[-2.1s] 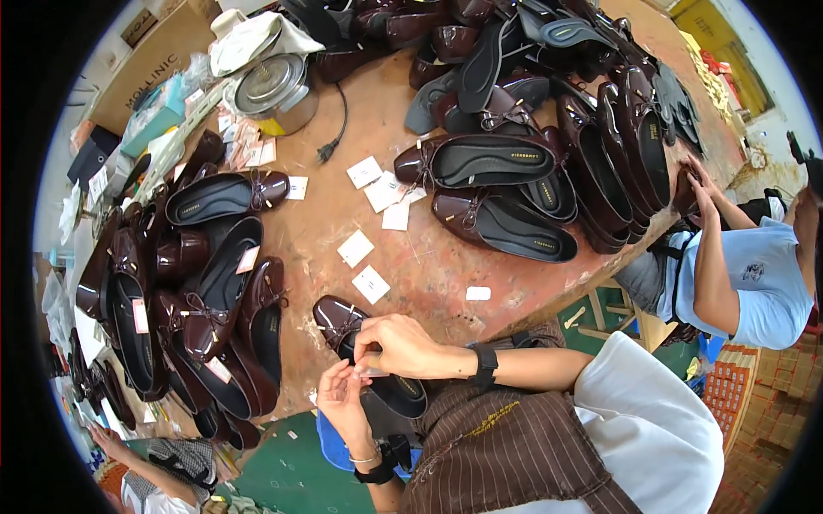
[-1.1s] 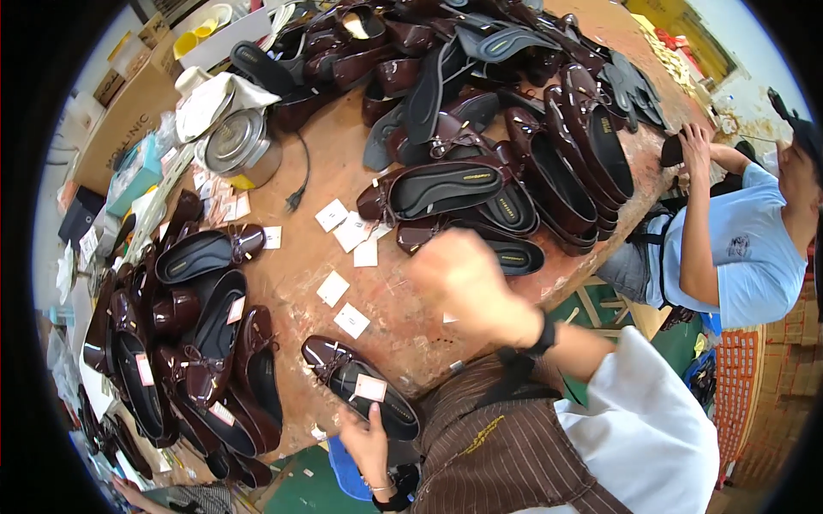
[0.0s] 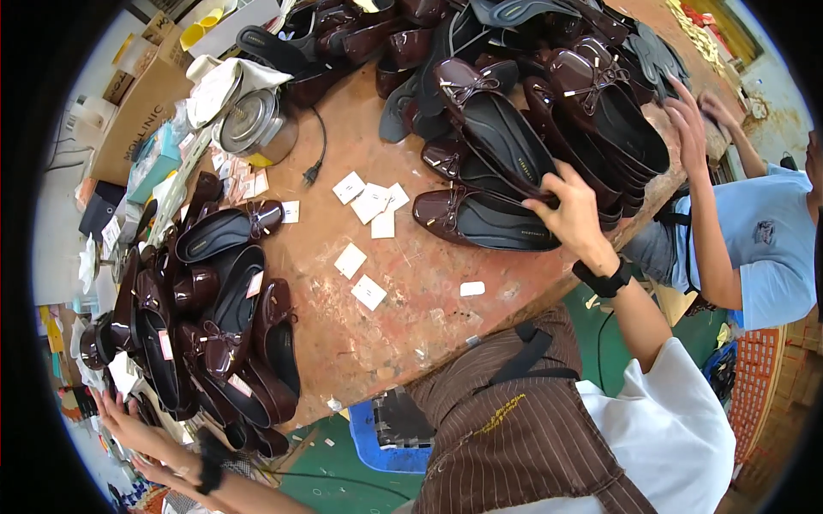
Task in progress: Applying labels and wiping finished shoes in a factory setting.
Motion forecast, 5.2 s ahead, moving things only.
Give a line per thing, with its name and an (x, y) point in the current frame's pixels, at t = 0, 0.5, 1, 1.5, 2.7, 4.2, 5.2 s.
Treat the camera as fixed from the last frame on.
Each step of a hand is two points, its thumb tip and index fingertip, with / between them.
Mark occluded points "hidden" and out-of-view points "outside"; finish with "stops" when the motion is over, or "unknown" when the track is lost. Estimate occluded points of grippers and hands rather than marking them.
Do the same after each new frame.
burgundy patent loafer with bow: (495, 128) (478, 145) (489, 158) stops
burgundy patent loafer with bow: (486, 220) (489, 221) (393, 323) (379, 322) (290, 324) hidden hidden
stack of nested burgundy loafers: (611, 116) (611, 116) (611, 116) (619, 103) (375, 223) (354, 349) (354, 349)
white wiping cloth: (231, 85) (231, 85) (231, 85) (231, 85) hidden (219, 18) (355, 72)
left hand: (113, 388)/(106, 379) (505, 241)/(503, 242) (382, 375)/(365, 312) (386, 368)/(351, 323) (409, 370)/(334, 317) (337, 377)/(277, 376) unknown
right hand: (531, 204)/(549, 189) (541, 205)/(556, 193) (642, 150)/(657, 128) (643, 139)/(653, 137) (507, 291)/(482, 254) outside outside

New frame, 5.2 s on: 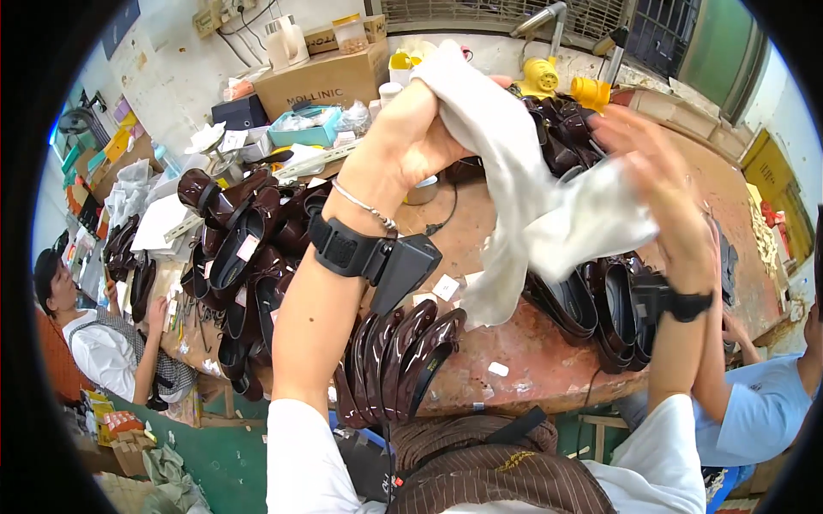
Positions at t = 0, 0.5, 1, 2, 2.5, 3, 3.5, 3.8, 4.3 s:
white wiping cloth: (521, 186) (483, 189) (492, 237) (423, 278) (433, 288) (418, 102) (411, 144) (415, 139) (458, 181)
left hand: (450, 50)/(501, 83) (360, 104)/(392, 115) (420, 231)/(422, 199) (389, 252)/(408, 239) (409, 319)/(403, 289) (408, 388)/(335, 351) (421, 399)/(356, 363) (417, 396)/(350, 363) (391, 390)/(324, 368)
right hand: (633, 151)/(611, 108) (546, 228)/(534, 212) (515, 221)/(495, 189) (427, 296)/(435, 253) (414, 303)/(423, 280) (426, 117)/(420, 103) (429, 147)/(413, 143) (426, 146)/(422, 143) (458, 194)/(438, 178)

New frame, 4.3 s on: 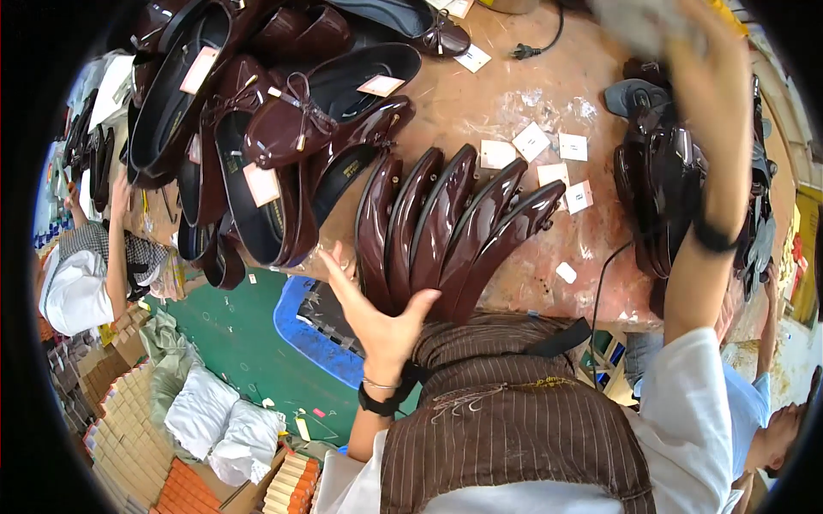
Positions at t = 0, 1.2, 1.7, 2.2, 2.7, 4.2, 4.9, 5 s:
stack of nested burgundy loafers: (444, 234) (439, 244) (433, 256) (459, 237) (451, 232) (471, 243) (399, 228) (405, 254)
white wiping cloth: (637, 23) (386, 334) (455, 248) (521, 242) (516, 249) (633, 230) (412, 342) (431, 397)
left hand: (433, 288)/(331, 246) (287, 268)/(363, 232) (294, 272)/(364, 235) (472, 299)/(390, 240) (465, 286)/(381, 250) (478, 311)/(410, 240) (383, 323)/(405, 307) (405, 329)/(428, 316)
right hand: (637, 41)/(611, 0) (398, 332)/(378, 320) (476, 303)/(441, 291) (546, 267)/(524, 242) (525, 269)/(504, 244) (597, 254)/(601, 219) (450, 366)/(425, 366) (460, 408)/(438, 414)

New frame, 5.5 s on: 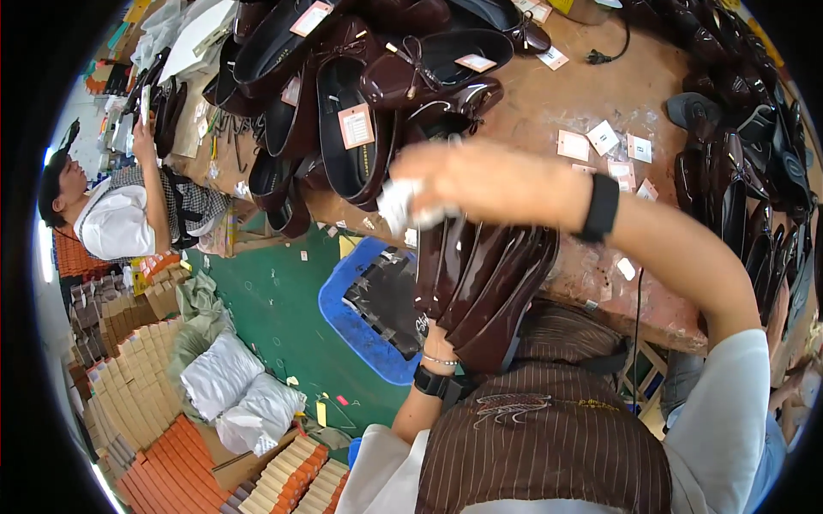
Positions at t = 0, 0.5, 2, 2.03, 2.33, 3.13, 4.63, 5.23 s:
stack of nested burgundy loafers: (482, 270) (477, 232) (507, 278) (502, 265) (471, 215) (56, 198) outside outside
stack of nested burgundy loafers: (759, 257) (759, 257) (759, 257) (759, 257) (759, 257) (759, 257) (759, 257) (735, 270)
white wiping cloth: (409, 206) (480, 295) (497, 147) (504, 119) (458, 448) (637, 166) (678, 256) (678, 256)
left hand: (488, 305)/(487, 273) (495, 313)/(495, 274) (455, 291)/(481, 277) (460, 298)/(482, 284) (461, 317)/(473, 291) (129, 223)/(112, 207) (235, 7)/outside outside
right hand: (451, 210)/(428, 214) (499, 311)/(478, 295) (522, 202)/(486, 211) (527, 180)/(491, 182) (509, 410)/(488, 407) (646, 207)/(630, 172) (717, 300)/(731, 297) (703, 323)/(718, 331)

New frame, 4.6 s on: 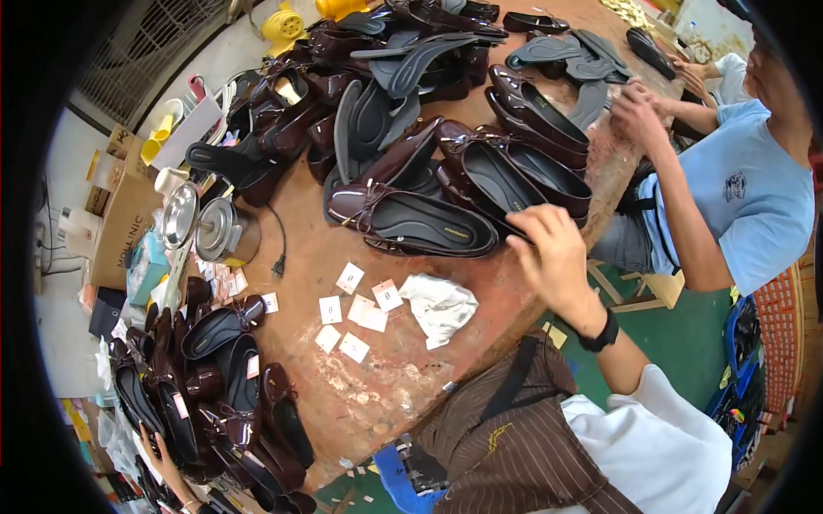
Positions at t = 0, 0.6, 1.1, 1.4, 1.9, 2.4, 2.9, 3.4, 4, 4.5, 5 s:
stack of nested burgundy loafers: (489, 177) (500, 196) (371, 166) (398, 203) (373, 236) (236, 454) (371, 386) (369, 383) (365, 377) (359, 393) (359, 393)
white wiping cloth: (440, 308) (440, 308) (440, 308) (440, 308) (440, 308) (440, 308) (475, 234) (388, 372) (367, 403) (377, 447) (389, 396)
left hand: (155, 434)/(142, 422) (185, 430)/(167, 410) (435, 291)/(444, 278) (443, 246)/(456, 238) (453, 266)/(449, 241) (329, 468)/(307, 440) (416, 408)/(337, 425) (425, 395)/(345, 417) (423, 391)/(344, 419) (321, 468)/(342, 426) (321, 450)/(341, 423)
right hand: (508, 248)/(510, 228) (547, 246)/(562, 231) (459, 241)/(487, 220) (474, 253)/(486, 225) (482, 271)/(490, 254) (409, 403)/(378, 372) (483, 241)/(463, 219) (390, 363)/(367, 359) (380, 398)/(365, 399) (369, 434)/(357, 435) (398, 400)/(378, 392)

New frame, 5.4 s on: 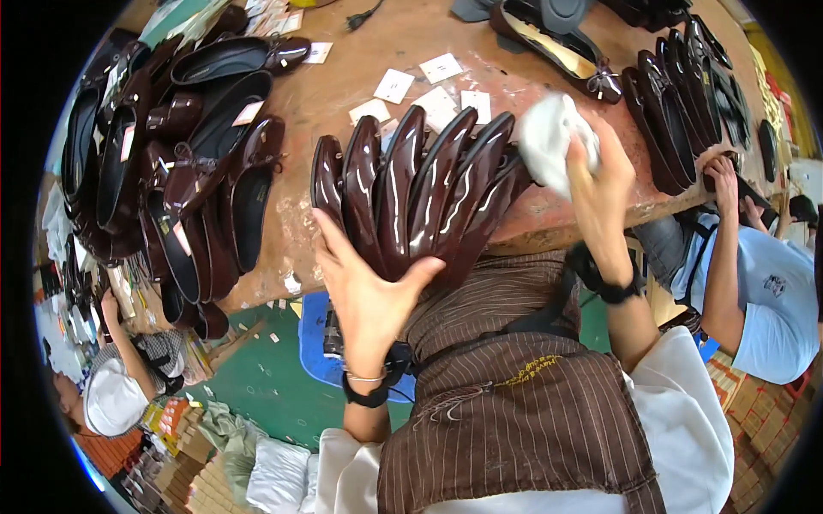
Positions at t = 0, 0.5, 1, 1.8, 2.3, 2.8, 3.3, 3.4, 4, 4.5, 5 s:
stack of nested burgundy loafers: (414, 195) (422, 179) (430, 166) (429, 143) (424, 144) (423, 158) (441, 148) (418, 137) (355, 194) (286, 218) (255, 253)
white wiping cloth: (556, 141) (534, 168) (529, 165) (514, 155) (518, 151) (514, 150) (563, 144) (580, 150) (599, 45) (389, 308) (339, 303)
left hand: (435, 262)/(315, 211) (432, 250)/(342, 199) (416, 244)/(328, 201) (404, 246)/(320, 200) (403, 245)/(323, 200) (403, 248)/(320, 200) (402, 240)/(327, 179) (380, 238)/(317, 187) (355, 260)/(349, 219) (321, 265)/(337, 219) (292, 287)/(306, 241)
right hand: (524, 170)/(539, 163) (531, 156)/(534, 142) (522, 136)/(520, 121) (502, 130)/(498, 115) (508, 134)/(504, 117) (505, 134)/(501, 119) (562, 120)/(548, 111) (578, 119)/(562, 111) (612, 42)/(590, 8) (389, 328)/(329, 276) (341, 306)/(276, 243)

